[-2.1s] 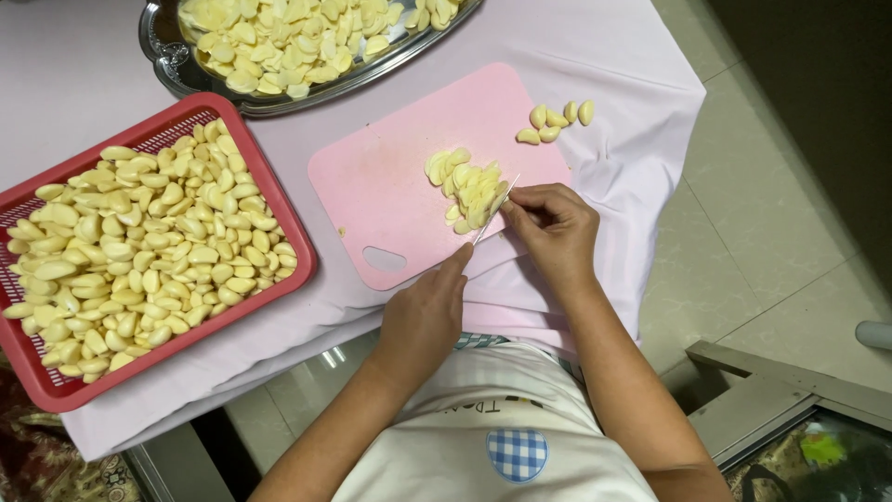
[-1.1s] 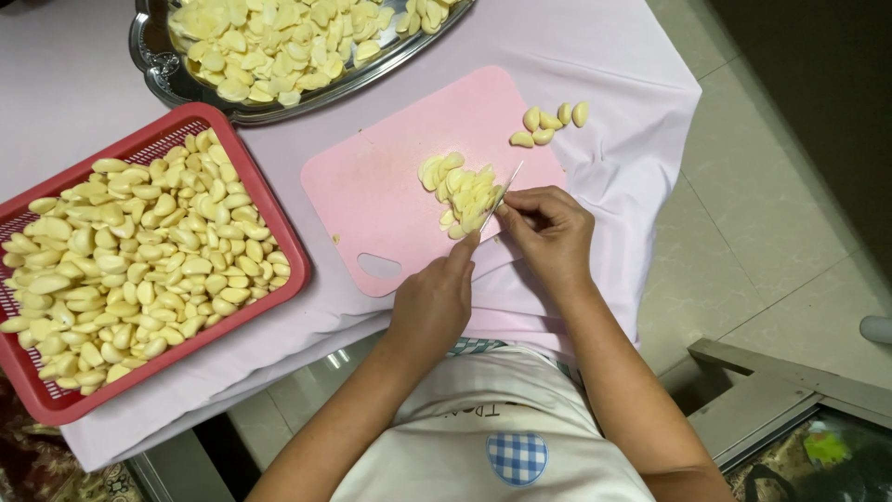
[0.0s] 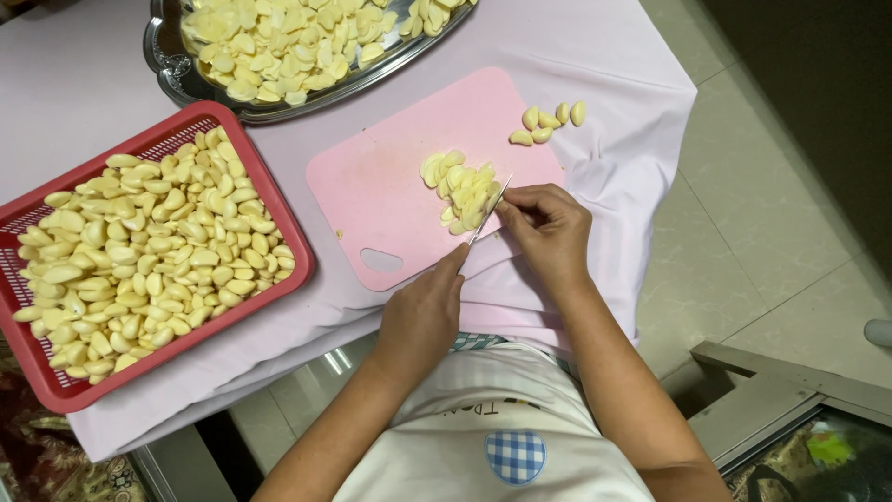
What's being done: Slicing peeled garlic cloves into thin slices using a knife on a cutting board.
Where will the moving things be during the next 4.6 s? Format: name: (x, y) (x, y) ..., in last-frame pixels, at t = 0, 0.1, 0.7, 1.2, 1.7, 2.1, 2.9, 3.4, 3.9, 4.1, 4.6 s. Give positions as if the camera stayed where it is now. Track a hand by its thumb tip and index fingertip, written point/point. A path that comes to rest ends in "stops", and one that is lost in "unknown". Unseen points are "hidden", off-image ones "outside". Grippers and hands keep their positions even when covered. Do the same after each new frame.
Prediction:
small paring knife: (486, 216) (486, 217) (492, 209) (498, 199) (488, 214) (487, 218) (493, 207) stops
left hand: (456, 282)/(459, 247) (456, 280)/(460, 245) (463, 273)/(467, 242) (471, 256)/(475, 226) (456, 277)/(462, 243) (456, 283)/(460, 248) (464, 269)/(469, 236) (460, 270)/(465, 239) stops

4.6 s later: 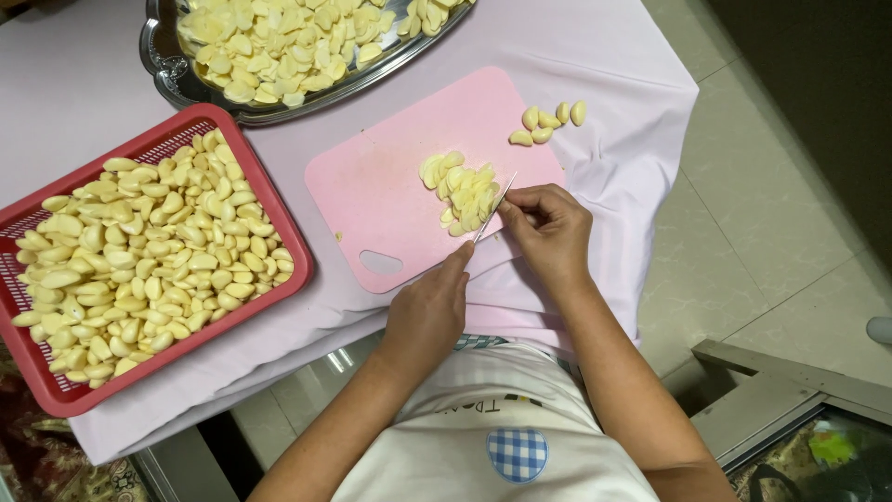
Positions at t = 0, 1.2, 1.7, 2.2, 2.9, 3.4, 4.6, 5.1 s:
small paring knife: (492, 213) (478, 216) (468, 240) (462, 227) (461, 220) (484, 218) (490, 212) (493, 210)
peeled garlic clove: (503, 201) (500, 205) outside hidden hidden hidden hidden hidden
peeled garlic clove: (530, 116) (530, 116) (530, 116) (530, 116) (531, 124) (504, 198) stops
left hand: (461, 277)/(466, 244) (454, 263)/(462, 236) (440, 279)/(446, 254) (435, 273)/(440, 238) (445, 273)/(443, 240) (464, 266)/(468, 235) (462, 278)/(467, 245) (464, 274)/(467, 241)
right hand: (504, 205)/(509, 197) (494, 214)/(504, 199) (479, 1)/outside outside (535, 137)/(532, 108) (501, 211)/(509, 192) stops

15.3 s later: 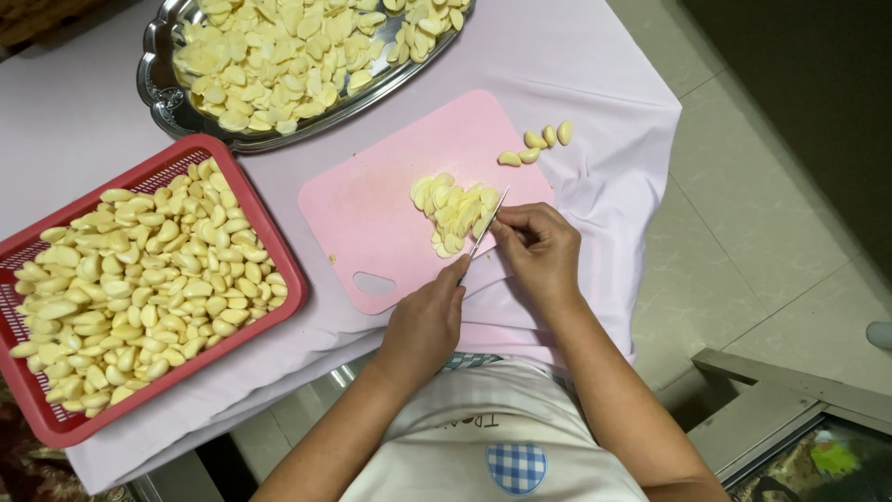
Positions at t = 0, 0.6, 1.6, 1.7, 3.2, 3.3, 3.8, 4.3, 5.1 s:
peeled garlic clove: (495, 219) (493, 218) (515, 87) (493, 43) hidden hidden hidden hidden hidden
peeled garlic clove: (509, 159) (509, 159) (509, 159) (509, 159) (507, 218) (503, 222) (494, 225) stops
left hand: (458, 292)/(462, 259) (467, 275)/(470, 245) (451, 280)/(458, 239) (444, 274)/(451, 235) (451, 296)/(451, 256) (458, 294)/(459, 256) (460, 292)/(464, 259) (454, 297)/(457, 262) (454, 298)/(459, 266)
right hand: (493, 223)/(500, 216) (493, 222)/(498, 214) (499, 101)/(510, 84) (487, 47)/(493, 32) (506, 228)/(506, 210) (504, 234)/(506, 215) (497, 229)/(500, 217) stops

